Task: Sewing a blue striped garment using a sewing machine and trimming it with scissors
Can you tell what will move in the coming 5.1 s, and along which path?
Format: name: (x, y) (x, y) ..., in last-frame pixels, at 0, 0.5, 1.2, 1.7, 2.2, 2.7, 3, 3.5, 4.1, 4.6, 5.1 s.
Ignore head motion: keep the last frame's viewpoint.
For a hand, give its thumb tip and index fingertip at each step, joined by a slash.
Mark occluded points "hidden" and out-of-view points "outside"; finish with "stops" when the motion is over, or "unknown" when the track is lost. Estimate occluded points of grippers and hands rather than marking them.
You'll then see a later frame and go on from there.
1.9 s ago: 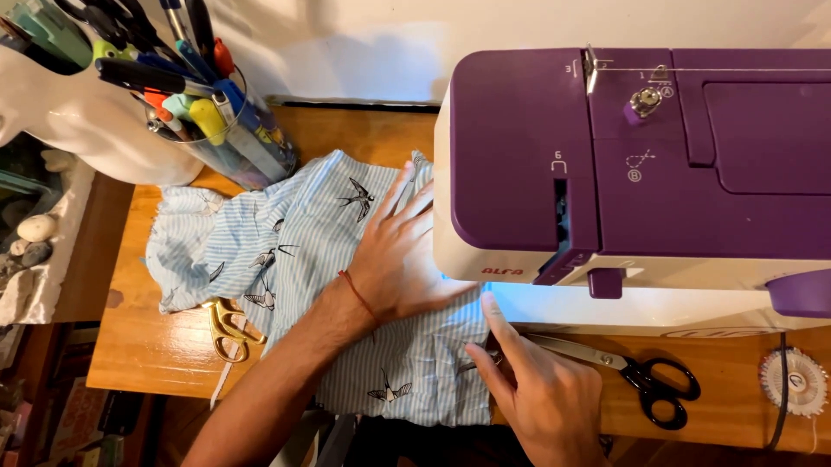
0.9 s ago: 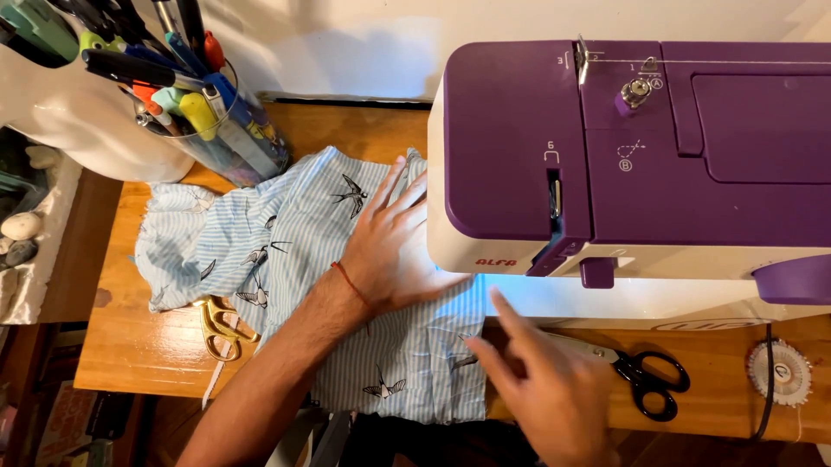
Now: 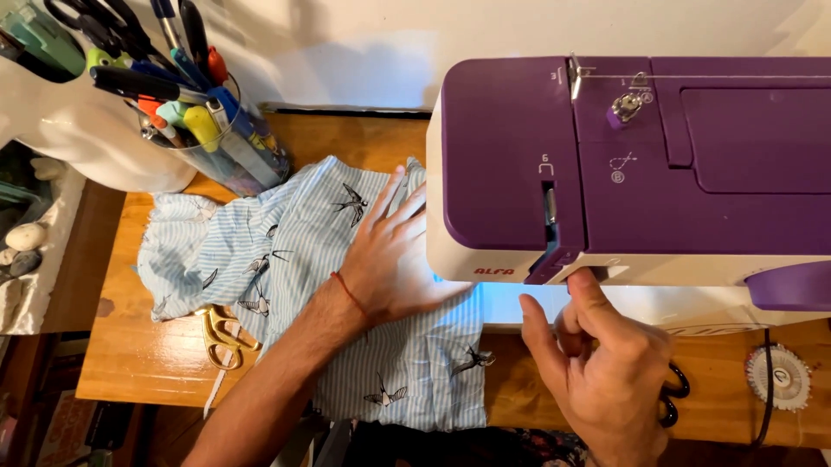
blue striped garment with bird print: (318, 285) (319, 285) (319, 288) (319, 288) (336, 300) (327, 278) (331, 272) (328, 275) (333, 321) stops
left hand: (479, 277)/(469, 218) (479, 277)/(468, 221) (477, 276)/(467, 208) (475, 275)/(466, 204) (488, 277)/(480, 189) (490, 272)/(472, 216) (487, 270)/(467, 220) (492, 272)/(471, 224) (483, 343)/(491, 309) (466, 355)/(487, 332) (458, 354)/(472, 336)
right hand: (530, 305)/(576, 256) (490, 341)/(501, 320) (462, 340)/(477, 306) (463, 341)/(477, 305) (484, 366)/(513, 345) (477, 359)/(499, 344) (474, 356)/(484, 340) (487, 361)/(483, 362) (486, 373)/(494, 360) (481, 371)/(480, 354) (478, 378)/(473, 380)

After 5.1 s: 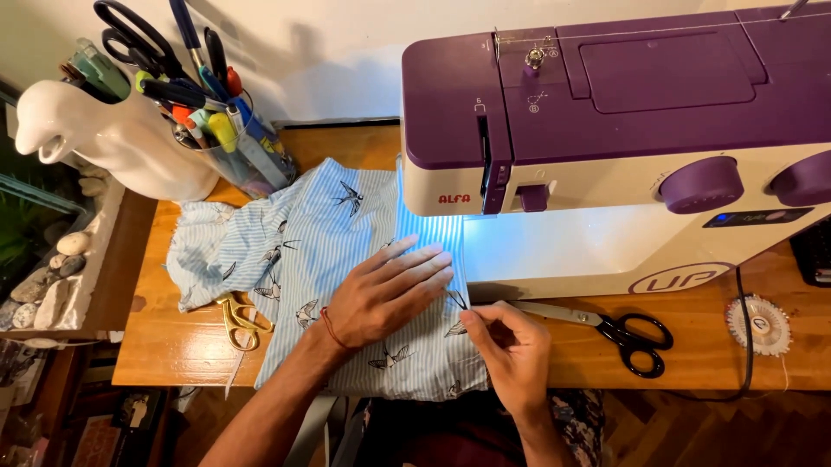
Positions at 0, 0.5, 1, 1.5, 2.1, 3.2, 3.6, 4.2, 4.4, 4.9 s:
blue striped garment with bird print: (335, 275) (336, 270) (333, 268) (332, 264) (333, 262) (334, 265) (335, 269) (335, 274) (325, 267) (322, 239)
left hand: (442, 291)/(452, 273) (459, 281)/(461, 265) (446, 255)/(449, 241) (455, 269)/(467, 244) (455, 295)/(467, 248) (454, 315)/(470, 237) (455, 310)/(473, 234) (461, 240)/(440, 230) (467, 242)/(452, 208) (473, 251)/(445, 220)
right hand: (463, 317)/(460, 323) (466, 316)/(474, 308) (458, 314)/(463, 268) stops

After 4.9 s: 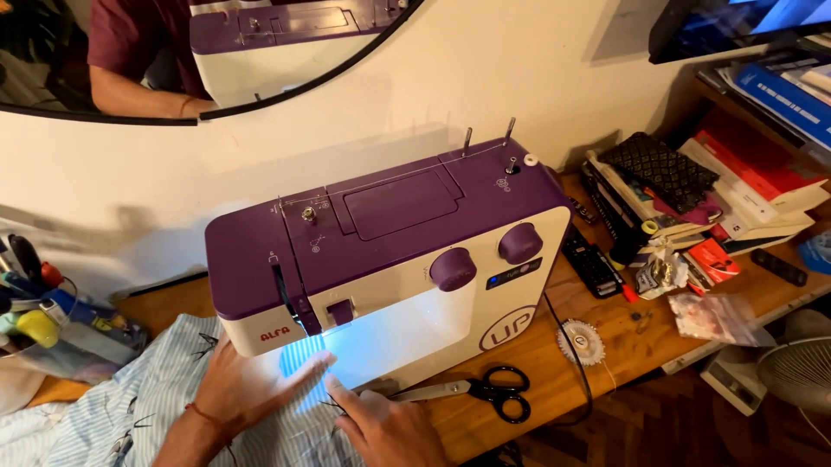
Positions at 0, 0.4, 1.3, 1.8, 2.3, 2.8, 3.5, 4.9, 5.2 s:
blue striped garment with bird print: (166, 405) (167, 408) (180, 429) (177, 428) (176, 430) (179, 434) (182, 430) (175, 444) (163, 445)
left hand: (329, 362)/(301, 341) (330, 366)/(297, 326) (317, 363)/(294, 298) (316, 357)/(295, 290) (313, 351)/(294, 287) (315, 346)/(296, 282) (314, 346)/(293, 295) (327, 416)/(313, 384) (327, 423)/(322, 372)
right hand: (343, 421)/(331, 376) (344, 422)/(333, 377) (333, 422)/(323, 374) (331, 420)/(324, 368) (326, 415)/(321, 359) (314, 424)/(320, 354) (316, 420)/(324, 345) (331, 378)/(331, 374) (332, 385)/(330, 361)

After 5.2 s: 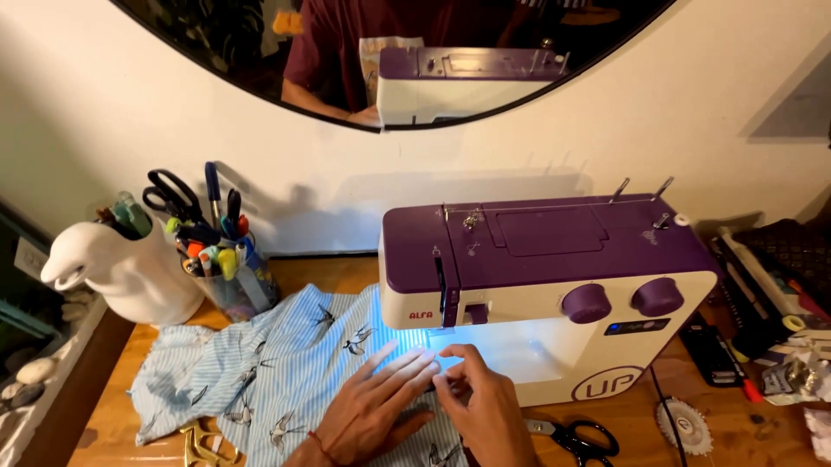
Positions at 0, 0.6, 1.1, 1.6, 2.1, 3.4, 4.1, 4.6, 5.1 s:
blue striped garment with bird print: (301, 383) (310, 379) (319, 365) (311, 387) (308, 384) (311, 372) stops
left hand: (433, 411)/(437, 364) (436, 412)/(442, 370) (436, 423)/(443, 377) (407, 367)/(401, 346) (422, 357)/(412, 307) (423, 361)/(419, 292) (422, 348)/(420, 278) (428, 352)/(422, 296) (424, 358)/(423, 297)
right hand: (437, 380)/(439, 359) (444, 384)/(444, 378) (448, 401)/(450, 383) (448, 399)/(445, 372) (437, 403)/(435, 369) (418, 398)/(433, 358) (412, 393)/(430, 344) (416, 397)/(435, 346) (426, 384)/(438, 338)

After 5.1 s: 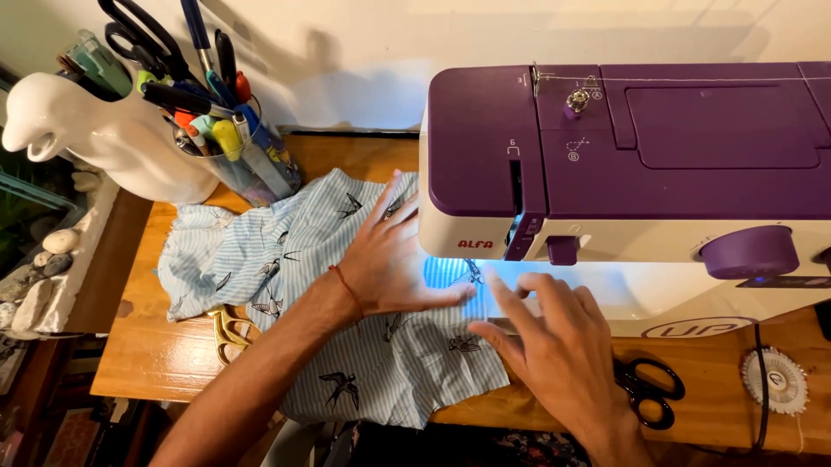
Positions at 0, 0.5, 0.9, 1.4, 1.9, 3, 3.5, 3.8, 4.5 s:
left hand: (473, 295)/(478, 215) (472, 269)/(475, 213) (476, 281)/(477, 212) (474, 281)/(473, 209) (470, 273)/(470, 209) (465, 272)/(466, 206) (467, 261)/(465, 204) (470, 261)/(465, 201) (475, 266)/(468, 205)
right hand: (472, 325)/(493, 273) (464, 326)/(485, 278) (462, 327)/(482, 279) (460, 329)/(482, 279) (461, 324)/(489, 278) (470, 313)/(500, 277) (468, 308)/(499, 275) (472, 310)/(498, 272) (503, 296)/(569, 249)

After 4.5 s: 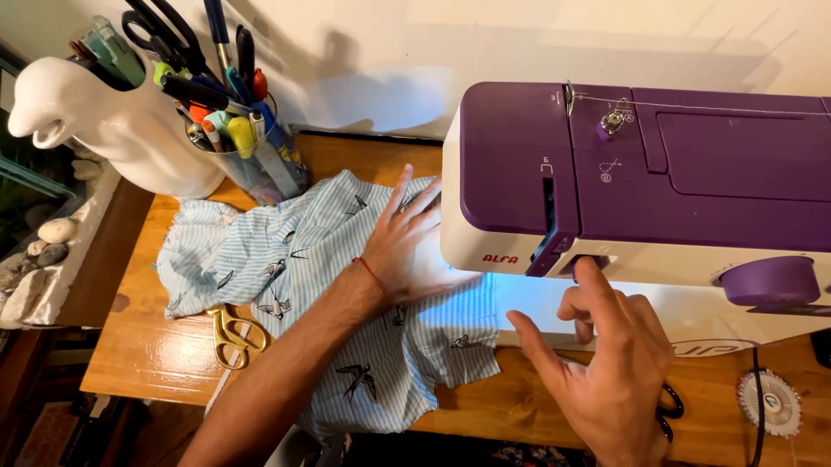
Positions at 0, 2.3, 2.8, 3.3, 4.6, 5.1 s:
blue striped garment with bird print: (338, 293) (343, 296) (339, 297) (331, 307) (356, 260) (396, 261)
left hand: (485, 275)/(481, 213) (486, 272)/(482, 213) (489, 270)/(486, 208) (459, 287)/(454, 212) (430, 265)/(440, 226) (421, 271)/(415, 274)
right hand: (518, 308)/(592, 265) (793, 432)/(755, 428) (566, 248)/(569, 207) (569, 272)/(556, 250) outside outside

